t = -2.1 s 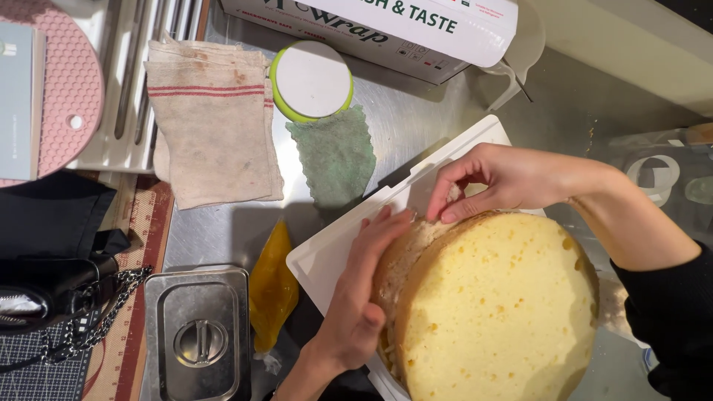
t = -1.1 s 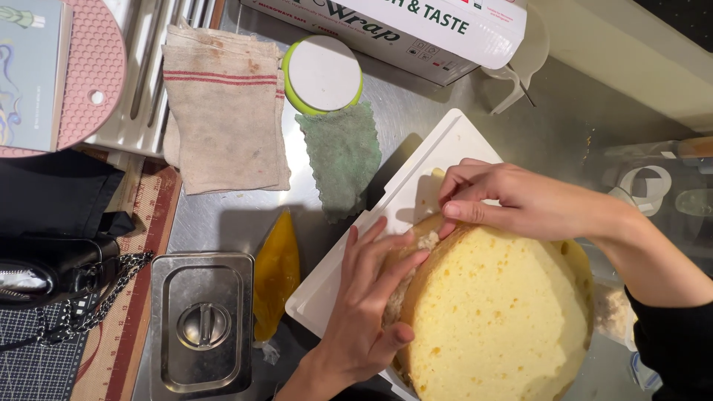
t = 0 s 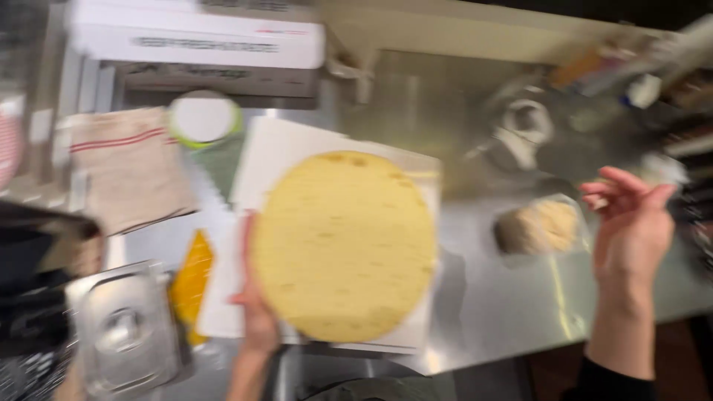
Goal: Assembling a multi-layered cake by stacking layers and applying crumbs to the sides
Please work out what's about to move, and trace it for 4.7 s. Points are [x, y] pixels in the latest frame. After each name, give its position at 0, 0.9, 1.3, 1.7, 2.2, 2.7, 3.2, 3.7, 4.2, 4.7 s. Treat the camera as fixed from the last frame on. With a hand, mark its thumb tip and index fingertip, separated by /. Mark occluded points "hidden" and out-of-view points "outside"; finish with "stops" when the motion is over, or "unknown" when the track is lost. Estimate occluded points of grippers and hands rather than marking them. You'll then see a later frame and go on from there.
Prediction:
round layered sponge cake: [343, 245] [337, 235] [337, 235] [337, 235] [330, 223] [331, 222] [334, 224] [331, 230] [340, 238] [340, 242]
white square cake board: [323, 239] [328, 232] [328, 232] [328, 232] [330, 226] [329, 226] [335, 229] [333, 230] [329, 237] [325, 240]
clump of pale crumbs: hidden [550, 198] [592, 188] [356, 104] [270, 174] [286, 174] [283, 191] [269, 196] [268, 200] hidden
left hand: [231, 300]/[246, 219] [220, 322]/[178, 243] [205, 290]/[204, 227] [195, 198]/[224, 172] [197, 179]/[249, 165] [177, 208]/[262, 190] [197, 222]/[261, 195] [209, 274]/[241, 214] [224, 273]/[265, 213] [213, 272]/[268, 218]
right hand: [670, 187]/[606, 175] [546, 202]/[554, 186] [596, 189]/[598, 186] [364, 99]/[348, 95] [268, 186]/[268, 184] [285, 178]/[288, 183] [284, 187]/[291, 185] [259, 181]/[277, 209] [255, 197]/[285, 210] [248, 190]/[281, 215]

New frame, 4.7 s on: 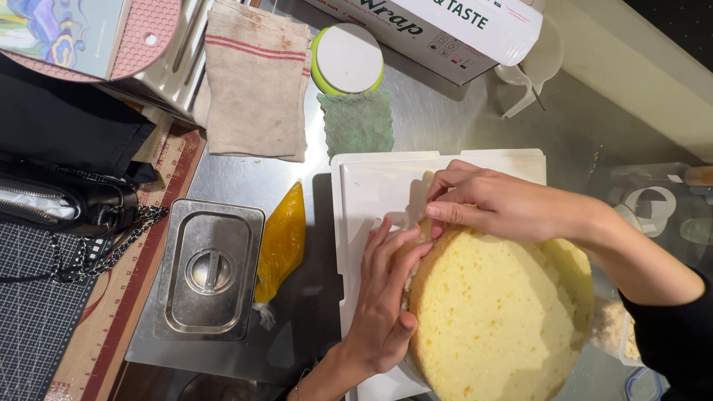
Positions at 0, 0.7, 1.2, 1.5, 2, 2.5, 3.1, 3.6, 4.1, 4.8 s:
round layered sponge cake: [501, 314] [500, 312] [510, 324] [499, 313] [501, 302] [501, 302] [501, 302] [501, 302] [501, 302] [486, 285]
white square cake board: [448, 276] [444, 277] [453, 285] [435, 279] [444, 271] [444, 271] [444, 271] [444, 271] [444, 271] [447, 260]
clump of pale crumbs: hidden hidden hidden hidden hidden hidden [642, 315] outside [518, 149] [447, 198]
left hand: [406, 323]/[429, 248] [399, 326]/[411, 229] [393, 318]/[403, 215] [384, 312]/[396, 218] outside/[386, 294] outside/[376, 285] [407, 384]/[366, 280] [374, 346]/[347, 252] [372, 261]/[390, 235] [394, 231]/[421, 191]
right hand: [429, 213]/[432, 242] [699, 198]/[602, 195] outside/[711, 271] outside [614, 311]/[620, 302] [654, 326]/[651, 313] [641, 322]/[639, 312] outside [519, 163]/[506, 145] [445, 212]/[438, 215]

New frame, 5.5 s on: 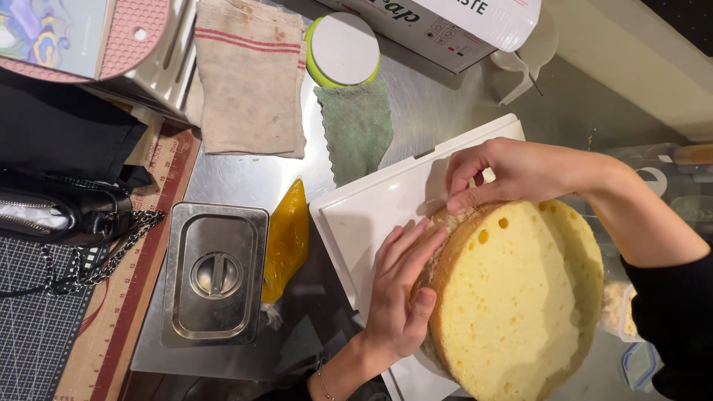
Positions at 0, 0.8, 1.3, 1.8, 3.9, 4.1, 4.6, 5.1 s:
round layered sponge cake: [513, 299] [514, 301] [520, 302] [522, 307] [525, 291] stops
clump of pale crumbs: [452, 218] [449, 233] hidden hidden hidden hidden hidden hidden
left hand: [426, 292]/[442, 234] [416, 315]/[436, 250] [445, 335]/[443, 241] [412, 288]/[390, 216] [675, 226]/[672, 238] [636, 297]/[610, 285] [668, 298]/[641, 289] outside/[666, 382]
right hand: [451, 211]/[458, 213] [454, 193]/[439, 206] [539, 173]/[505, 173] [692, 199]/[633, 184] outside [701, 356]/[699, 335] [632, 300]/[636, 298] [593, 282]/[597, 270]

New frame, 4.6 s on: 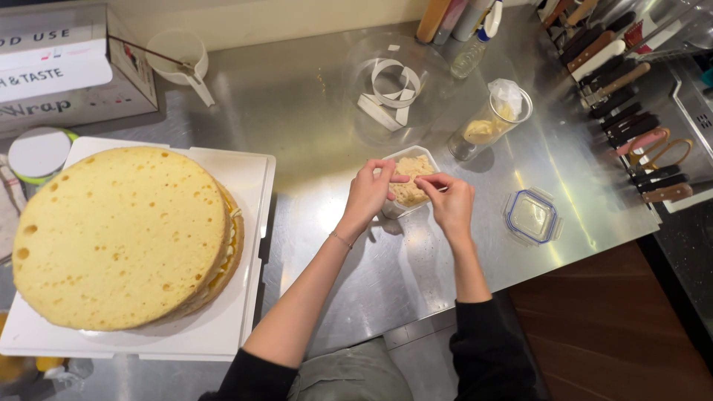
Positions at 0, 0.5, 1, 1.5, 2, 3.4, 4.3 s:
round layered sponge cake: [125, 238] [125, 238] [125, 238] [125, 238] [125, 238] [113, 250] [27, 265]
white square cake board: [150, 247] [150, 247] [150, 247] [150, 247] [150, 247] [142, 257] [76, 270]
clump of pale crumbs: hidden hidden [436, 165] [206, 97] [73, 204] [58, 239] hidden
left hand: [393, 161]/[394, 168] [362, 263]/[360, 237] [110, 336]/[141, 299] outside/[8, 276] [1, 295]/[17, 268] outside/[30, 248] outside
right hand: [415, 180]/[418, 176] [410, 185]/[405, 174] [429, 164]/[430, 161] [208, 100]/[206, 91] [70, 206]/[79, 209] [40, 225]/[72, 236] [301, 71]/[300, 86]

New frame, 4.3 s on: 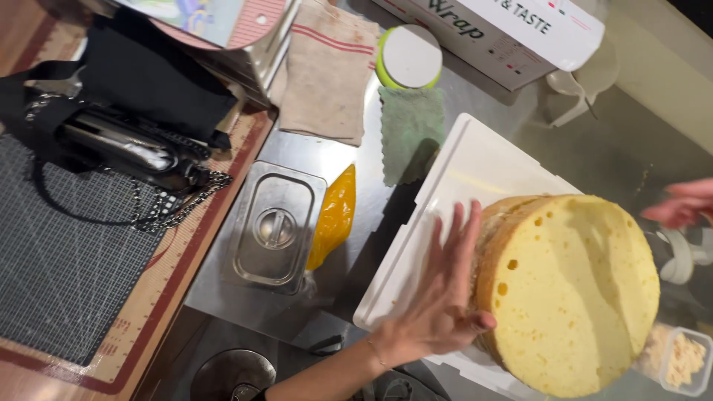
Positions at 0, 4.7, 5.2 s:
round layered sponge cake: [566, 294] [586, 285] [576, 268]
white square cake board: [507, 273] [530, 291] [544, 274]
left hand: [485, 317]/[468, 204] [505, 327]/[465, 235] [468, 318]/[445, 228]

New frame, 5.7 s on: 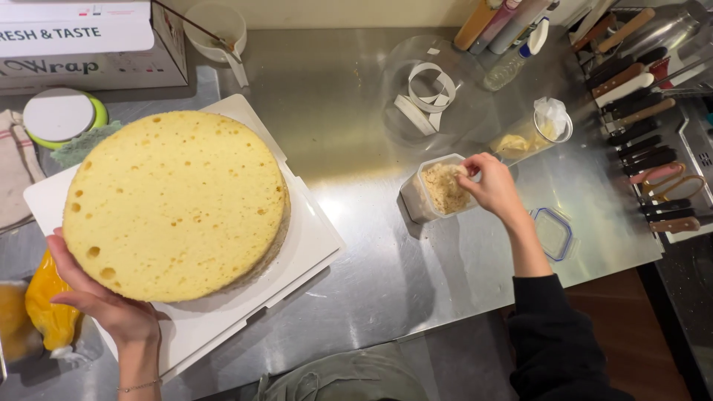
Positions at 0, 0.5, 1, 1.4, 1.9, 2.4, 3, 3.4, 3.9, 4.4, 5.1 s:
round layered sponge cake: [175, 206] [177, 210] [173, 208] [174, 211] [159, 208] [152, 215] [159, 216] [155, 217] [142, 219] [127, 221] [76, 217]
white square cake board: [189, 232] [194, 232] [188, 227] [157, 232] [70, 231] [67, 226] [85, 227] [88, 230] [83, 231] [73, 235] [44, 240]
clump of pale crumbs: [459, 172] [465, 186] [485, 167] [438, 93] [97, 145] [90, 215] [95, 228] [96, 225] [85, 220] hidden hidden
left hand: [54, 303]/[48, 238] [49, 297]/[50, 232] [53, 295]/[53, 231] [53, 309]/[63, 253] outside/[12, 203] outside/[73, 213] [27, 281]/[86, 233] [19, 294]/[80, 241] [15, 277]/[78, 237] [15, 284]/[76, 223] outside/[30, 218]
right hand: [459, 178]/[462, 175] [461, 195]/[455, 182] [482, 167]/[481, 162] [447, 86]/[441, 80] [93, 146]/[97, 148] [84, 225]/[93, 234] [87, 219]/[96, 234] [77, 214]/[119, 216] [57, 205]/[106, 223] [37, 186]/[83, 207] [314, 93]/[311, 105]

